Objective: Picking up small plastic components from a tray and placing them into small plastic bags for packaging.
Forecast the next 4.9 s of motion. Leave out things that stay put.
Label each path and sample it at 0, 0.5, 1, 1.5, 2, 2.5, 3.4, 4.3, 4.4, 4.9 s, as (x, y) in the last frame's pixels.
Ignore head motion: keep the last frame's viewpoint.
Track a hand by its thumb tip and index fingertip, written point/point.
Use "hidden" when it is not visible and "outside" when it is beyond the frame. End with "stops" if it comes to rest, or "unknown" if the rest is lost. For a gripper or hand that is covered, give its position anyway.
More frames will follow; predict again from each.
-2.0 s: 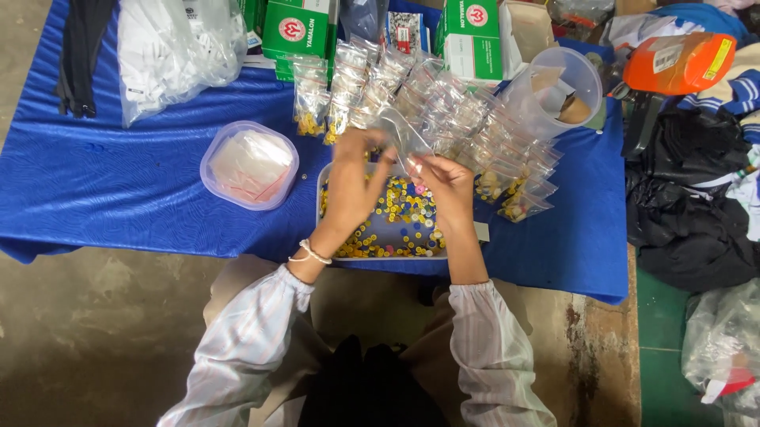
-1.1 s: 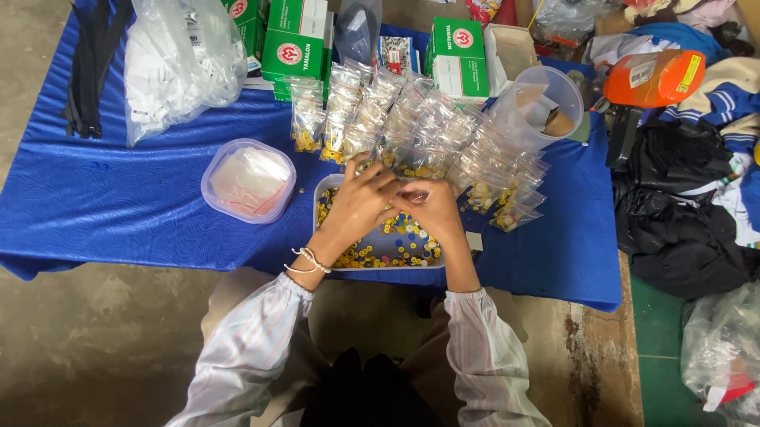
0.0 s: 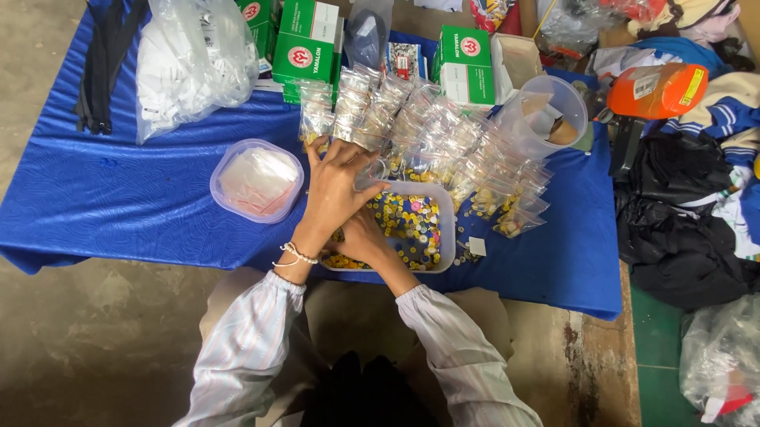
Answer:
small clear zip bag: (370, 173) (374, 172) (375, 180) (401, 202) (395, 196) (382, 189) (389, 192) (402, 197) stops
pinch of small yellow buttons: hidden hidden (377, 222) (412, 202) hidden hidden hidden hidden hidden hidden
left hand: (383, 184)/(377, 156) (385, 185)/(381, 158) (384, 191)/(381, 163) (402, 215)/(404, 192) (403, 204)/(395, 187) (388, 200)/(384, 178) (396, 203)/(391, 181) (411, 207)/(405, 189) stops
right hand: (317, 240)/(326, 202) (342, 235)/(337, 213) (374, 228)/(373, 220) (412, 210)/(411, 196) (402, 190)/(405, 182) (389, 222)/(386, 202) (416, 254)/(415, 245) (415, 189)/(414, 178) (417, 190)/(415, 181) (406, 201)/(405, 188)

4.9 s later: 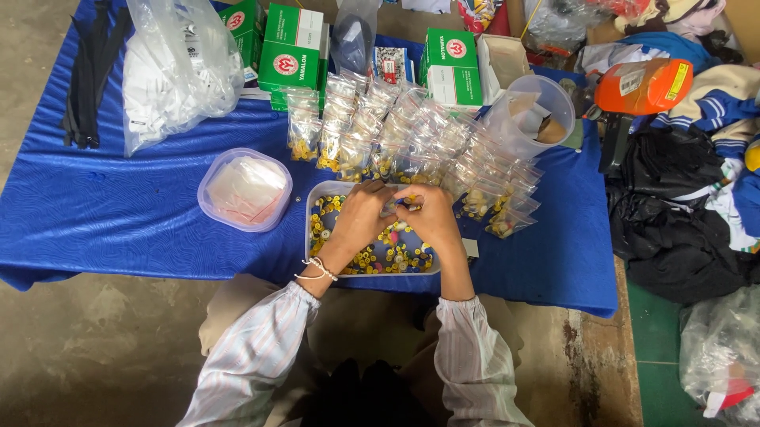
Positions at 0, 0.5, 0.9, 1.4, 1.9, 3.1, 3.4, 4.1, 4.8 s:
small clear zip bag: (391, 205) (391, 205) (386, 201) (382, 201) (366, 197) (365, 196) (391, 209) (388, 204) (370, 186)
pinch of small yellow buttons: hidden hidden hidden hidden hidden (388, 239) (423, 203) hidden hidden
left hand: (396, 215)/(394, 195) (399, 216)/(396, 198) (390, 216)/(389, 193) (391, 215)/(391, 181) (390, 212)/(389, 181) (387, 212)/(386, 184) (400, 227)/(394, 205) (403, 220)/(396, 199) (394, 197)/(383, 176)
right hand: (395, 206)/(393, 193) (396, 202)/(399, 195) (394, 196)/(395, 189) (393, 203)/(386, 195) (397, 203)/(388, 189) (382, 250)/(380, 242) (413, 210)/(421, 196) (402, 206)/(399, 195) (379, 243)/(379, 235)

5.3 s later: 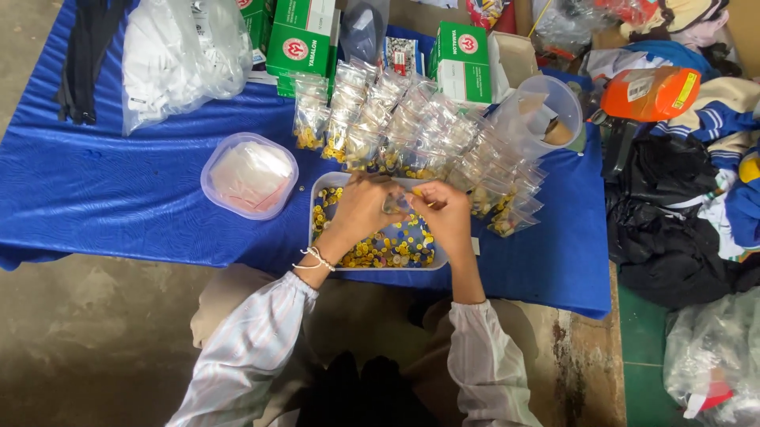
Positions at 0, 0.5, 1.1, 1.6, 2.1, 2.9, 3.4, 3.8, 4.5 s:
small clear zip bag: (398, 200) (395, 198) (406, 200) (414, 198) (408, 203) (353, 148) (360, 145) stops
left hand: (403, 215)/(400, 198) (406, 207)/(394, 192) (407, 209)/(408, 199) (415, 194)/(420, 197) (410, 196)/(420, 200) (336, 143)/(329, 141) (263, 182)/(253, 176) (261, 185)/(252, 185) (396, 205)/(404, 196)
right hand: (410, 200)/(411, 190) (402, 198)/(400, 192) (417, 194)/(430, 177) (420, 197)/(419, 191) (433, 176)/(430, 179) (432, 174)/(432, 172) (440, 181)/(440, 176) (437, 184)/(438, 179) (411, 208)/(408, 202)

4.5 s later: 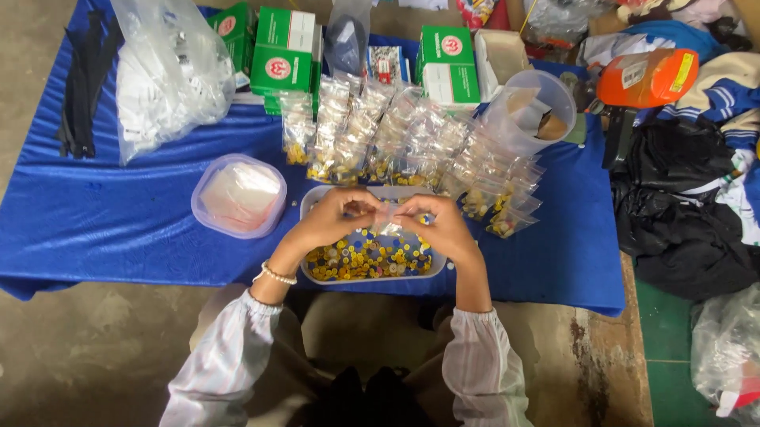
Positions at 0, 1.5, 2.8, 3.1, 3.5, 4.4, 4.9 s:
small clear zip bag: (387, 219) (388, 200) (382, 209) (374, 207) (379, 208) (348, 182) (355, 187)
left hand: (378, 220)/(386, 210) (380, 205)/(374, 204) (376, 233)/(388, 190) (363, 215)/(364, 202) (381, 232)/(379, 202) (356, 199)/(351, 171) (361, 203)/(357, 177)
right hand: (394, 221)/(392, 215) (401, 204)/(398, 192) (375, 212)/(381, 202) (379, 215)/(385, 205) (378, 219)/(387, 204) (314, 269)/(314, 220) (336, 261)/(331, 256)

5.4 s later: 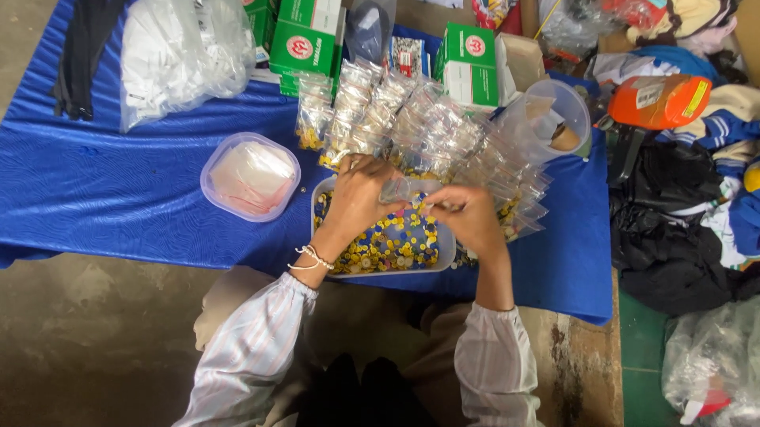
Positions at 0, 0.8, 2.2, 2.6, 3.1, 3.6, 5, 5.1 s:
pinch of small mixed buttons: hidden hidden (373, 242) (418, 210) (411, 189) (419, 199) hidden hidden
left hand: (400, 205)/(395, 180) (416, 212)/(408, 189) (394, 200)/(390, 173) (396, 205)/(393, 182) (406, 215)/(402, 194) (407, 218)/(404, 193) (400, 206)/(396, 181) (399, 206)/(397, 181)
right hand: (429, 209)/(420, 197) (428, 200)/(419, 190) (364, 252)/(361, 247) (418, 210)/(416, 199) (414, 193)/(414, 184) (424, 202)/(415, 190) (405, 256)/(415, 229) (407, 257)/(417, 232)

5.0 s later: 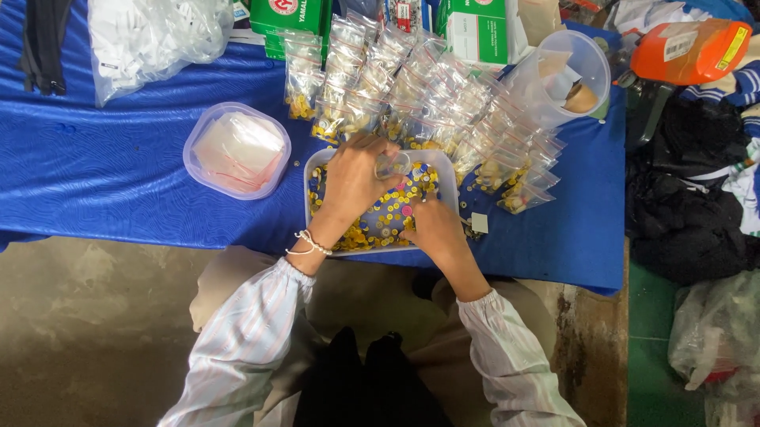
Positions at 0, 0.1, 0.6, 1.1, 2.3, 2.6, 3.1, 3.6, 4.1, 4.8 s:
small clear zip bag: (392, 166) (392, 166) (393, 166) (401, 175) (397, 155) (410, 171) (410, 138) (417, 145) (414, 145) (299, 95)
left hand: (397, 181)/(393, 153) (396, 181)/(393, 154) (397, 180)/(395, 155) (403, 191)/(400, 168) (416, 166)/(409, 142) (399, 166)/(413, 136) (398, 133)/(409, 129) (406, 162)/(405, 164) (406, 150)/(398, 171) (289, 101)/(285, 99)
right hand: (405, 233)/(415, 205) (407, 234)/(417, 207) (412, 232)/(412, 214) (439, 197)/(436, 180) (420, 199)/(409, 189) (433, 169)/(407, 171) (426, 159)/(423, 152) (426, 142)/(426, 143) (435, 133)/(428, 141) (456, 131)/(450, 125)

